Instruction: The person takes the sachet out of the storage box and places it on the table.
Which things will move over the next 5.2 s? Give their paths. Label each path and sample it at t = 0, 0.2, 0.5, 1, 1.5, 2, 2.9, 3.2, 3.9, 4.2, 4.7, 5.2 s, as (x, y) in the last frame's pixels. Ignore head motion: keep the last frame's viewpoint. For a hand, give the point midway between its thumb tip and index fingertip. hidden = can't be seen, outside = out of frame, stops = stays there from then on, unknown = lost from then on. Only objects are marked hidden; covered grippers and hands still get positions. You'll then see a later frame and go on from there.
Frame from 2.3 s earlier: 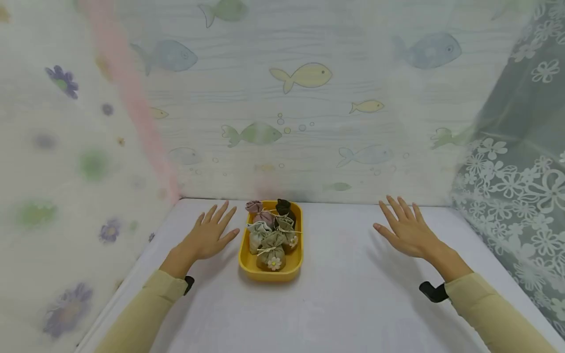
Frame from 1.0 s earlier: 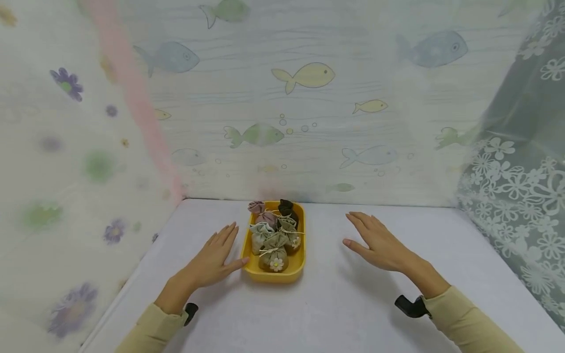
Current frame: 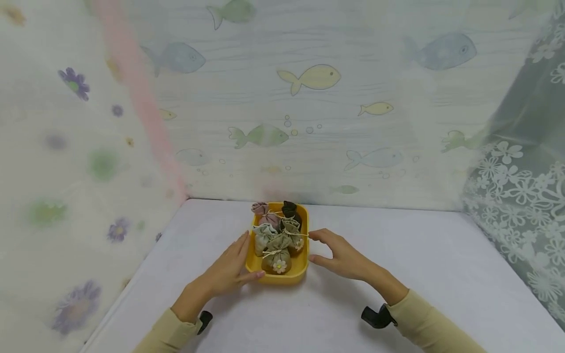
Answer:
tan sachet with white flower: (278, 258) (278, 258) (278, 258) (278, 258) (276, 258) (276, 259) (281, 256) (286, 247) (322, 231) (341, 223) (357, 216) (360, 213)
right hand: (305, 245) (300, 246) (294, 246) (283, 245) (276, 248) (272, 264) (282, 254) (287, 244) (321, 228) (339, 220) (357, 211) (361, 207)

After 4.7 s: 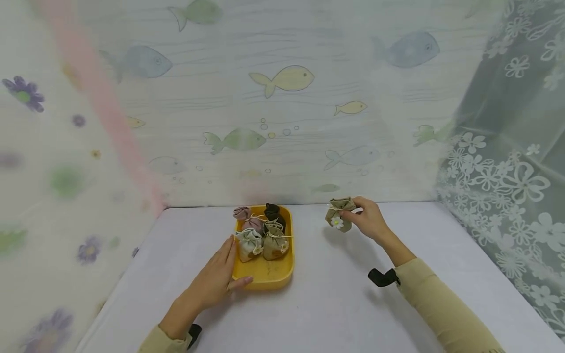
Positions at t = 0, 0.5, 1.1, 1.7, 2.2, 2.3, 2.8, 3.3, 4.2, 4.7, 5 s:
tan sachet with white flower: (339, 216) (343, 212) (352, 212) (354, 216) stops
right hand: (339, 210) (342, 206) (352, 207) (354, 209) (360, 215) (360, 216) (350, 222) (332, 225) (302, 229) (286, 231) (275, 233)

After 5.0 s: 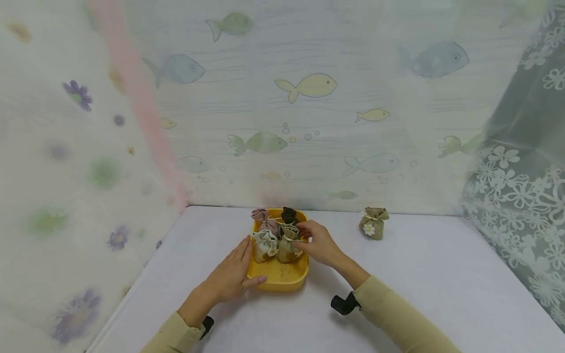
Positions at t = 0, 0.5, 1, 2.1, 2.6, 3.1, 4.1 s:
tan sachet with white flower: (289, 246) (288, 247) (287, 247) (289, 246) (292, 241) (297, 231) (332, 220)
right hand: (291, 236) (286, 240) (286, 240) (287, 237) (290, 233) (299, 224) (331, 213)

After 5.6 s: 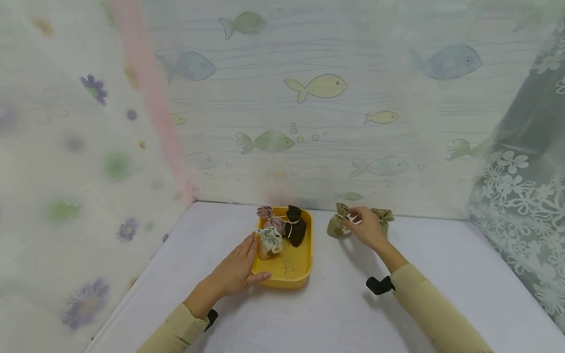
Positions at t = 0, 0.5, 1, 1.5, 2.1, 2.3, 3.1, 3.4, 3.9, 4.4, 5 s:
white patterned sachet: (270, 243) (270, 243) (270, 243) (270, 243) (272, 246) (272, 247) (285, 241) (298, 238) (326, 236) (353, 236) (368, 237)
right hand: (344, 216) (339, 220) (312, 226) (281, 235) (269, 240) (269, 239) (285, 234) (298, 231) (325, 228) (352, 227) (365, 226)

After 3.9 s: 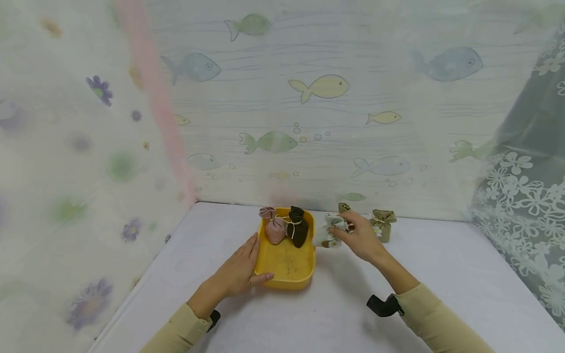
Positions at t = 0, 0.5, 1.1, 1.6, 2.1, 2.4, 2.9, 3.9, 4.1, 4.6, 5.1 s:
white patterned sachet: (328, 231) (356, 232) (371, 233) (376, 234) (380, 234) (380, 234) (392, 234) stops
right hand: (327, 226) (354, 226) (368, 226) (373, 228) (377, 230) (376, 231) (379, 231) (355, 218) (344, 217) (319, 215) (303, 219)

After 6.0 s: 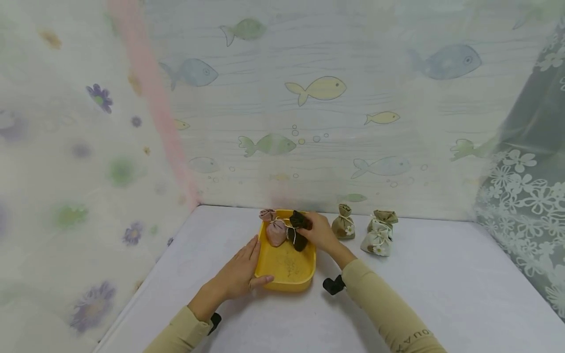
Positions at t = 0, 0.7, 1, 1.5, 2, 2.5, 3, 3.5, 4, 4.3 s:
dark brown sachet: (298, 231) (294, 235) (294, 236) (313, 236) (338, 240) (345, 244) (344, 244) (341, 248) stops
right hand: (295, 225) (292, 228) (292, 228) (312, 228) (336, 233) (346, 238) (348, 241) (347, 241) (327, 231) (316, 225)

